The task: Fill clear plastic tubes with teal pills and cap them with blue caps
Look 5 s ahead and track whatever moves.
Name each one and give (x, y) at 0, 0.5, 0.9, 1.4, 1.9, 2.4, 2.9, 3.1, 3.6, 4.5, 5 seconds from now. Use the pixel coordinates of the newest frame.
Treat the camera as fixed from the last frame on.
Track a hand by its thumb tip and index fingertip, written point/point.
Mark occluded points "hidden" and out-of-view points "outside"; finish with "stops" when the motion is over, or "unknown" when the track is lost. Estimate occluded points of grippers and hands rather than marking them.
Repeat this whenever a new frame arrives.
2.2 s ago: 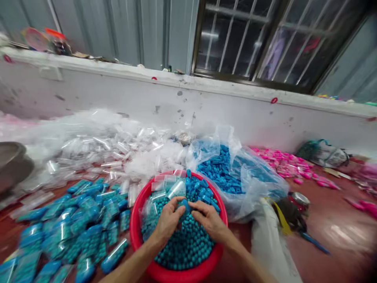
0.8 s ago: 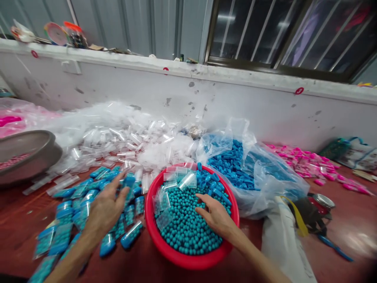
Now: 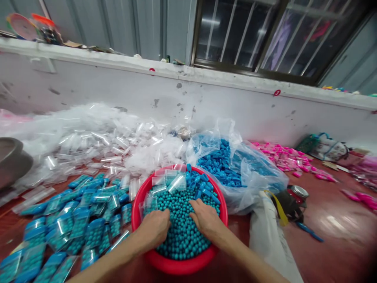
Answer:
blue cap: hidden hidden hidden (190, 202) (187, 198) (181, 199) (183, 203) (183, 203) (181, 201) hidden hidden
clear plastic tube: hidden hidden hidden hidden hidden hidden hidden hidden hidden (148, 205) (162, 194)
right hand: (192, 215)/(188, 206) (201, 199)/(194, 196) (193, 198)/(190, 192) (195, 206)/(190, 204) (190, 197)/(184, 196) (186, 200)/(177, 201) (190, 203)/(184, 194) (188, 201)/(184, 190) (174, 223)/(180, 194) (182, 216)/(177, 207) (201, 198)/(196, 196)

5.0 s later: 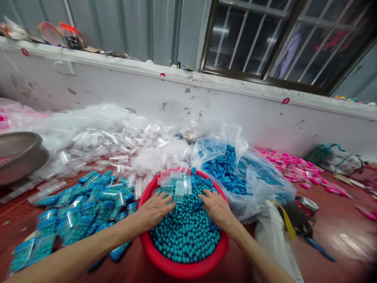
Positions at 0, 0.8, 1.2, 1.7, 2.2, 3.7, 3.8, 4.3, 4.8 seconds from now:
clear plastic tube: (167, 195) (176, 200) (181, 203) (182, 204) hidden (183, 209) (184, 210) (187, 214) (122, 201)
blue cap: hidden hidden hidden (187, 199) (191, 203) (186, 199) (186, 201) (187, 205) (130, 193)
left hand: (163, 210)/(176, 206) (181, 210)/(180, 212) (188, 209)/(187, 210) (190, 204)/(190, 208) unknown
right hand: (205, 203)/(200, 200) (204, 203)/(199, 203) (196, 201)/(193, 208) (193, 201)/(186, 197) (195, 205)/(191, 208) (185, 212)/(184, 192) (183, 220)/(185, 193) (181, 228)/(183, 200) (173, 221)/(167, 208)

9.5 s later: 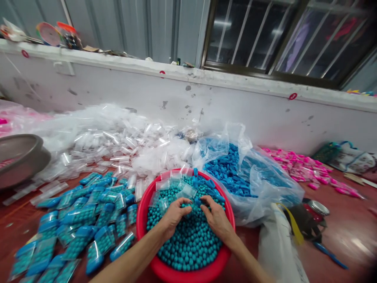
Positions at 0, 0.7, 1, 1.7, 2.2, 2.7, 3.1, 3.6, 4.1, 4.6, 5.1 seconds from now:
clear plastic tube: (186, 209) (183, 219) (188, 221) (186, 222) (183, 226) (182, 227) (185, 225) (187, 227) stops
blue cap: (198, 203) (198, 206) (192, 210) (189, 211) (187, 215) (185, 216) (188, 215) (190, 217) (190, 215) stops
left hand: (193, 210)/(193, 204) (188, 211)/(188, 209) (192, 216)/(192, 208) (192, 216)/(189, 203) (190, 216)/(189, 208) (189, 217)/(189, 208) (189, 218)/(189, 210) (192, 222)/(193, 210) stops
right hand: (202, 206)/(197, 199) (202, 208)/(195, 203) (197, 210)/(192, 207) (194, 212)/(188, 210) (195, 218)/(191, 212) (195, 223)/(191, 221) (197, 210)/(197, 202) (197, 219)/(197, 212) (196, 219)/(192, 207) (193, 218)/(188, 212) (182, 242)/(192, 204)

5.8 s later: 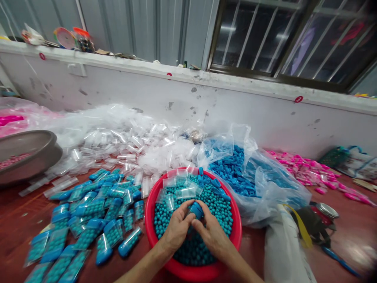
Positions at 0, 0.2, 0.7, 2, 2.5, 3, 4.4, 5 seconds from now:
clear plastic tube: hidden (171, 202) (171, 202) (177, 203) (187, 212) hidden (192, 213) (190, 215)
left hand: (198, 213)/(198, 201) (197, 215)/(197, 201) (199, 213)/(198, 204) (177, 208)/(175, 198) (189, 226)/(190, 219) (198, 222)/(201, 215) (199, 208)/(194, 209) (192, 211)/(194, 202)
right hand: (195, 218)/(194, 201) (202, 208)/(194, 202) (189, 231)/(191, 204) (179, 217)/(176, 197) (195, 231)/(190, 204) unknown

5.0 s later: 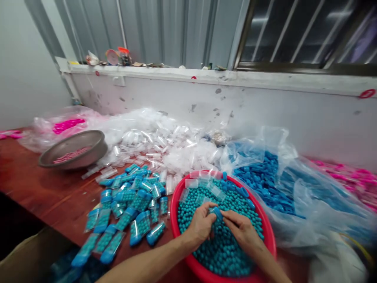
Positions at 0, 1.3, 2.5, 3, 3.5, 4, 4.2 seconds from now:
clear plastic tube: hidden hidden (194, 213) (208, 221) hidden hidden hidden
clear plastic tube: hidden hidden (226, 218) (222, 224) hidden hidden hidden
left hand: (215, 216)/(217, 207) (216, 219)/(219, 215) (199, 218)/(203, 212) (207, 226)/(212, 222) unknown
right hand: (220, 218)/(213, 215) (206, 238)/(212, 210) (226, 215)/(225, 216) (224, 229)/(217, 212) (226, 218)/(220, 214) (248, 201)/(242, 201) (239, 216)/(231, 214)

